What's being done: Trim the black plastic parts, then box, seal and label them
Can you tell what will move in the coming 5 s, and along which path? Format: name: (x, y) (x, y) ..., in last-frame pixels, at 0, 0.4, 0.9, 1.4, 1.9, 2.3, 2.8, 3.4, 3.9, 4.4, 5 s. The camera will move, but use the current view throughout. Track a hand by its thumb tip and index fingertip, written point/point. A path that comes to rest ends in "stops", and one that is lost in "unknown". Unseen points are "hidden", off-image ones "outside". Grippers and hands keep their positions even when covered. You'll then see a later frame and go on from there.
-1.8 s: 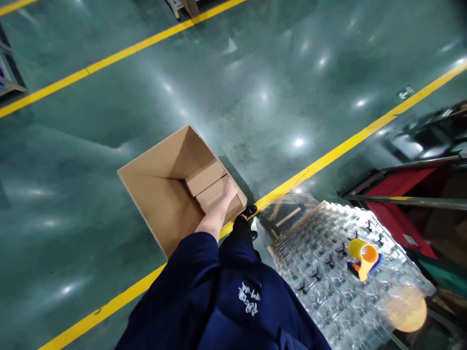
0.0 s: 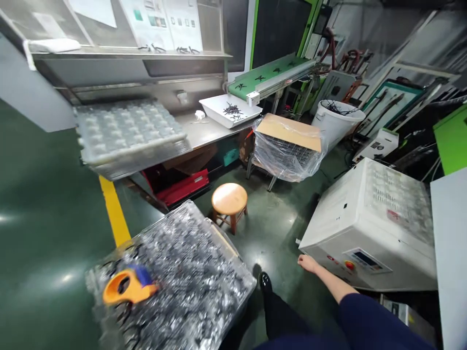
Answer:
plastic-bagged stack of trays with cardboard top: (288, 144) (288, 144) (288, 144) (288, 144) (288, 138) (291, 138) (290, 140) (291, 142) (276, 147) (271, 146) (277, 143)
right hand: (294, 258)/(297, 261) (332, 261)/(336, 262) (315, 160)/(314, 162) (292, 136)/(291, 136) (282, 141)/(278, 139) (262, 121)/(259, 120) (260, 127)/(260, 128) (259, 122)/(260, 123) (331, 138)/(332, 140) unknown

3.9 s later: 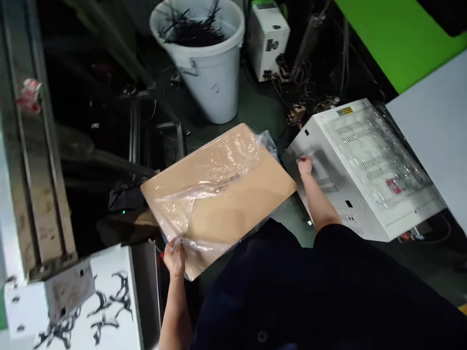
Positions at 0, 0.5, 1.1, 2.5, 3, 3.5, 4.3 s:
plastic-bagged stack of trays with cardboard top: (217, 197) (210, 204) (215, 197) (223, 200) (226, 197) (218, 198) (233, 184)

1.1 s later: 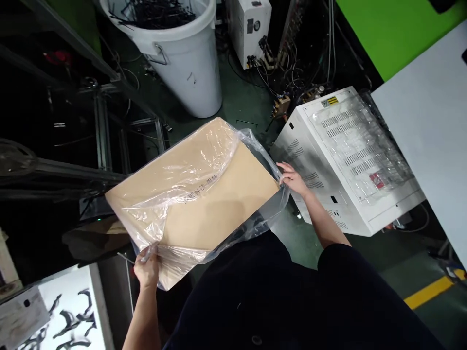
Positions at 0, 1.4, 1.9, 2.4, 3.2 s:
plastic-bagged stack of trays with cardboard top: (197, 199) (195, 196) (203, 196) (196, 196) (200, 189)
right hand: (283, 178)/(281, 183) (243, 155)/(239, 144) (270, 157)/(256, 141) (270, 145)/(267, 149) (234, 144)/(241, 144)

